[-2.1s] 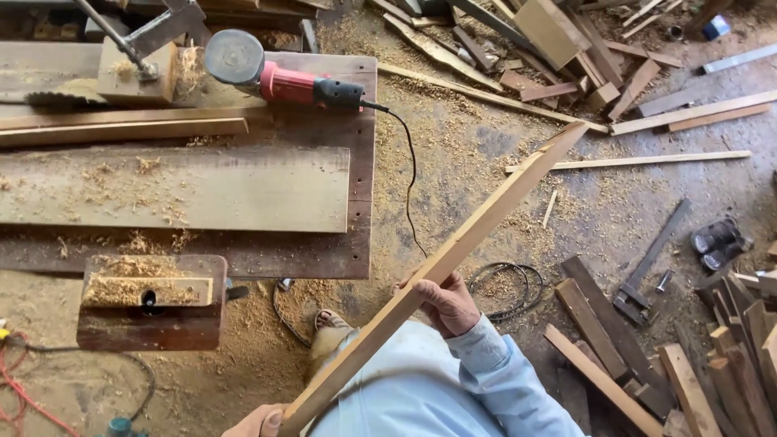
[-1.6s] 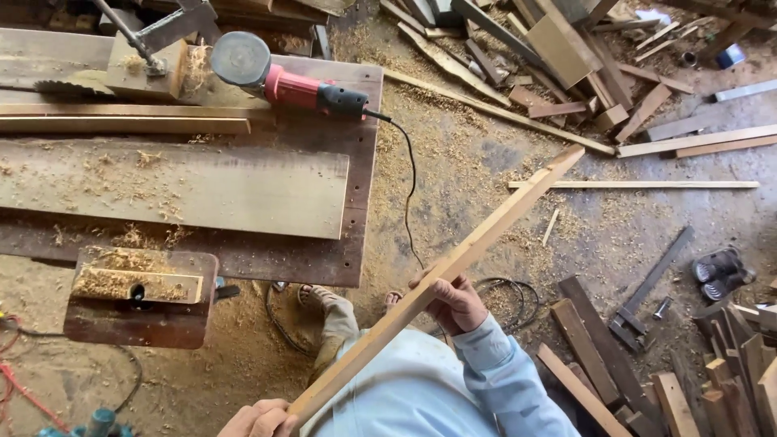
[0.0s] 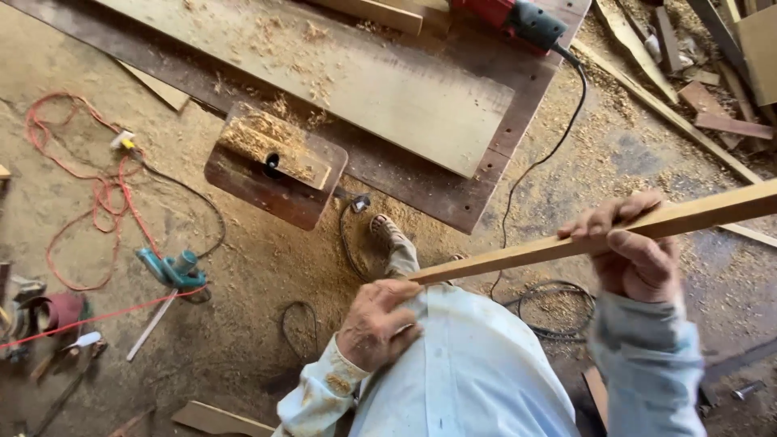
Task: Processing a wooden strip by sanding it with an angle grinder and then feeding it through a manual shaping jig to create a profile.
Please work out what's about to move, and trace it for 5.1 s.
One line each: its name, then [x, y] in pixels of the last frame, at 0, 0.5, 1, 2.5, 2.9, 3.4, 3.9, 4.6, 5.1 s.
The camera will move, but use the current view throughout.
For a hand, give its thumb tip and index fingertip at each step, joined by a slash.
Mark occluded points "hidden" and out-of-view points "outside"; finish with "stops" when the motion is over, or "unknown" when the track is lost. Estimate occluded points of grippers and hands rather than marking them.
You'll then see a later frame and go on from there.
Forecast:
long wooden strip with a tapered end: [583, 243] [458, 287] [448, 287] [431, 221] [420, 217] [482, 217] [498, 157] stops
red and black angle grinder: [500, 10] [500, 10] [500, 10] [500, 10] outside outside [661, 19] [713, 103] [660, 106]
left hand: [423, 326]/[413, 318] [361, 276]/[373, 270] [330, 263]/[357, 265] [362, 262]/[358, 243] [359, 273]/[355, 252] [439, 290]/[428, 273] [514, 201]/[495, 188] [657, 215]/[622, 171] [599, 198]/[564, 166]
right hand: [609, 236]/[620, 213] [445, 299]/[435, 283] [477, 289]/[472, 284] [477, 193]/[468, 193] [513, 17]/outside outside [638, 61]/[649, 36] outside/[730, 45] [680, 77]/[678, 62]

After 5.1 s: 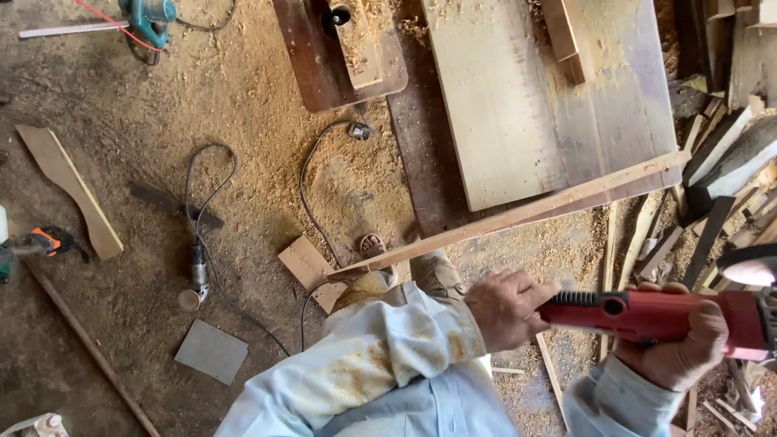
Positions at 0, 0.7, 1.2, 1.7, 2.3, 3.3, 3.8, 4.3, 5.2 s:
long wooden strip with a tapered end: [510, 217] [544, 204] [544, 202] [549, 205] [535, 211] [552, 203] [551, 200] [530, 210] [551, 200]
red and black angle grinder: [668, 316] [527, 299] [456, 286] [526, 264] [600, 243] [475, 268] [499, 263] [596, 242] [464, 267]
left hand: [544, 321]/[549, 277] [394, 252]/[395, 237] [392, 249]/[392, 236] [391, 252]/[393, 238] [393, 254]/[394, 239] [394, 248]/[394, 236] [391, 249]/[391, 239] [392, 250]/[392, 236] [397, 244]/[395, 233]
right hand: [693, 307]/[696, 292] [497, 315]/[514, 298] [431, 306]/[460, 287] [494, 279]/[514, 267] [572, 257]/[583, 248] [449, 293]/[473, 274] [473, 284]/[494, 268] [565, 256]/[575, 253] [443, 290]/[469, 271]

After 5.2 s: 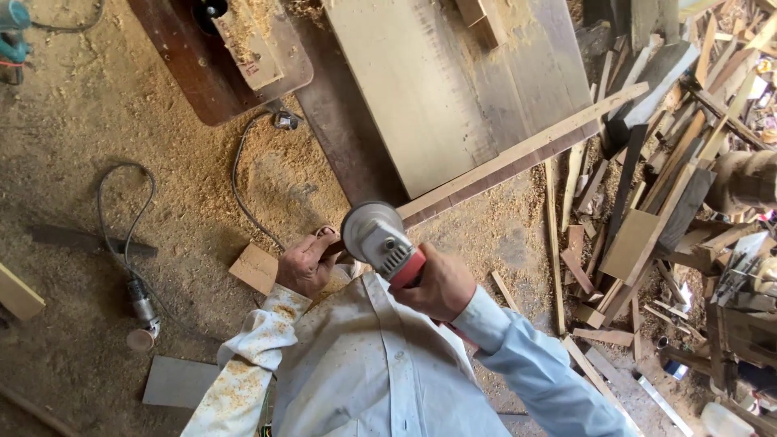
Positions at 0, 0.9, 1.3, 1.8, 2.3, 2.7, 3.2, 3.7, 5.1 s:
long wooden strip with a tapered end: [483, 171] [488, 165] [449, 189] [428, 202] [422, 206] [426, 206] [431, 204] [432, 202] [440, 195]
red and black angle grinder: [407, 267] [602, 185] [467, 255] [507, 216] [608, 167] [522, 211] [627, 162] [593, 181] [673, 168]
left hand: [339, 248]/[335, 238] [356, 253]/[342, 224] [315, 263]/[308, 253] [287, 271]/[290, 255] [292, 277]/[291, 262] [280, 282]/[287, 265] [279, 282]/[289, 262] [284, 281]/[292, 266] [308, 275]/[306, 268]
right hand: [391, 292]/[414, 265] [565, 200]/[577, 196] [452, 276]/[461, 253] [486, 235]/[492, 221] [581, 179]/[583, 175] [504, 226]/[512, 213] [599, 177]/[601, 172] [567, 198]/[572, 188] [648, 163]/[652, 159]

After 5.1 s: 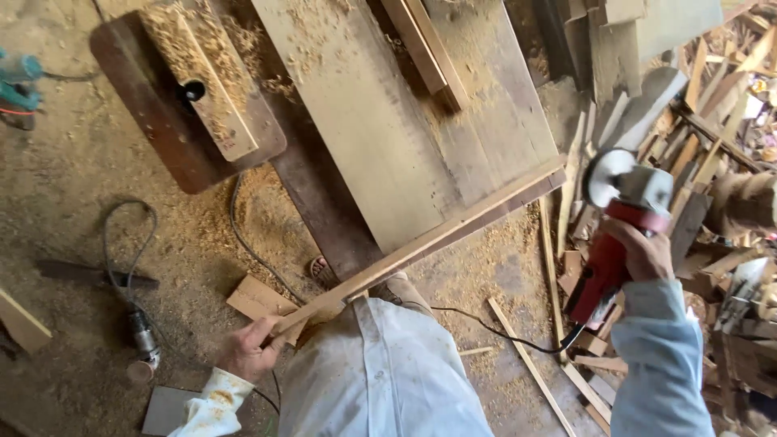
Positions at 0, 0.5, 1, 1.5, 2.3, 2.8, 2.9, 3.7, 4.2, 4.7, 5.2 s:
long wooden strip with a tapered end: [413, 249] [414, 223] [380, 234] [380, 234] [402, 218] [410, 185] [390, 179] outside [186, 169] [149, 199] [220, 394]
red and black angle grinder: [629, 228] [604, 313] [568, 395] outside [587, 260] [529, 161] [517, 141] [503, 137] stops
left hand: [285, 331]/[283, 325] [293, 294]/[305, 302] [363, 375]/[373, 328] outside/[494, 429] [384, 261]/[375, 220] [331, 346]/[354, 329] [317, 354]/[349, 337] [45, 310]/[123, 267] [52, 284]/[6, 242] [137, 340]/[155, 294] [129, 382]/[132, 348]
right hand: [604, 224]/[610, 217] [608, 312]/[591, 289] [589, 395]/[584, 352] outside/[565, 406] [543, 256]/[564, 245] [506, 172]/[519, 164] [497, 160]/[511, 147] [491, 153]/[529, 130] [338, 255]/[353, 217] [209, 310]/[211, 280] [306, 331]/[307, 320]

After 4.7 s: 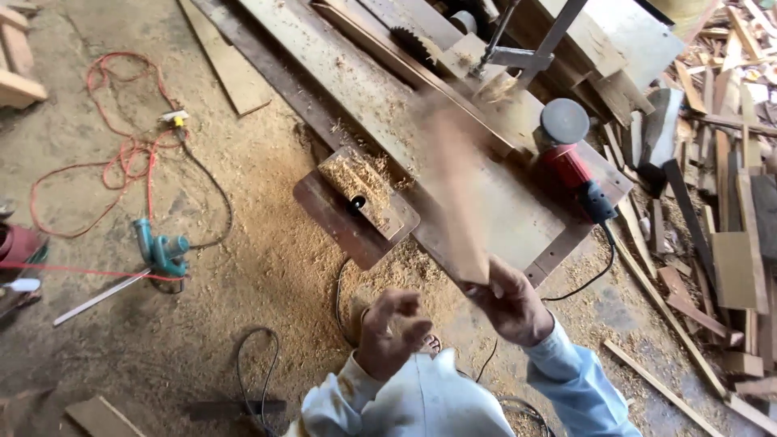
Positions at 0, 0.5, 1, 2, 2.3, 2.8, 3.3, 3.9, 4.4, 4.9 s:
long wooden strip with a tapered end: [461, 206] [490, 348] [483, 338] [465, 319] [461, 314] [456, 304] [451, 296] [445, 286] [439, 280] [433, 271]
left hand: [428, 322]/[419, 299] [421, 362]/[419, 335] [425, 297]/[423, 306] [384, 246]/[366, 243] [378, 240]/[363, 239] [370, 235]/[355, 232] [367, 227]/[354, 222] [359, 219]/[347, 214] [354, 215]/[342, 207] [350, 207]/[339, 201]
right hand: [466, 292]/[463, 271] [499, 332]/[501, 317] [515, 362]/[510, 368] [477, 339]/[475, 356] [472, 334]/[469, 350] [466, 325]/[467, 344] [456, 318]/[460, 336] [449, 305]/[453, 324] [443, 300]/[448, 318] [438, 292]/[444, 312]

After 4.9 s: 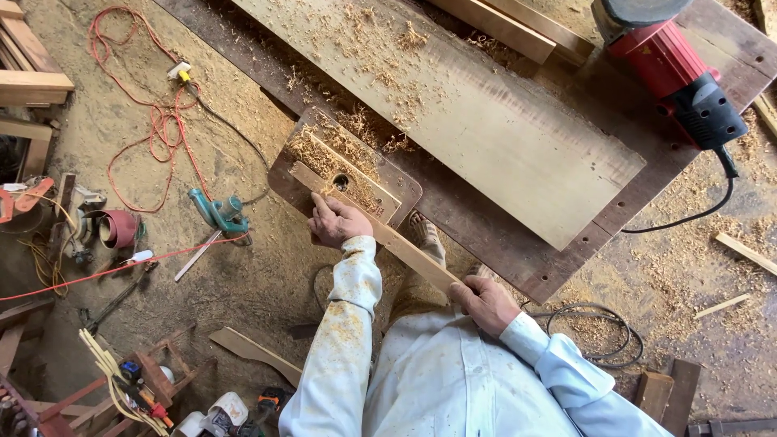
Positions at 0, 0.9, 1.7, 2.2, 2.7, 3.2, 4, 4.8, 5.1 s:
long wooden strip with a tapered end: [432, 272] [415, 258] [394, 241] [379, 229] [364, 221] [371, 229] [431, 304] [426, 321] [442, 324]
left hand: [326, 198]/[313, 192] [309, 186]/[298, 180] [289, 168]/[279, 162] [274, 156]/[262, 150] [260, 147]/[249, 141] [261, 165]/[247, 158] [357, 314]/[347, 295] [360, 362]/[347, 339] [254, 358]/[231, 353]
right hand: [449, 283]/[459, 301] [432, 269]/[442, 290] [412, 251]/[421, 268] [394, 240]/[402, 250] [377, 232]/[389, 231] [380, 236]/[391, 252] [414, 310]/[424, 305] [429, 333]/[425, 321] [448, 329]/[443, 317]

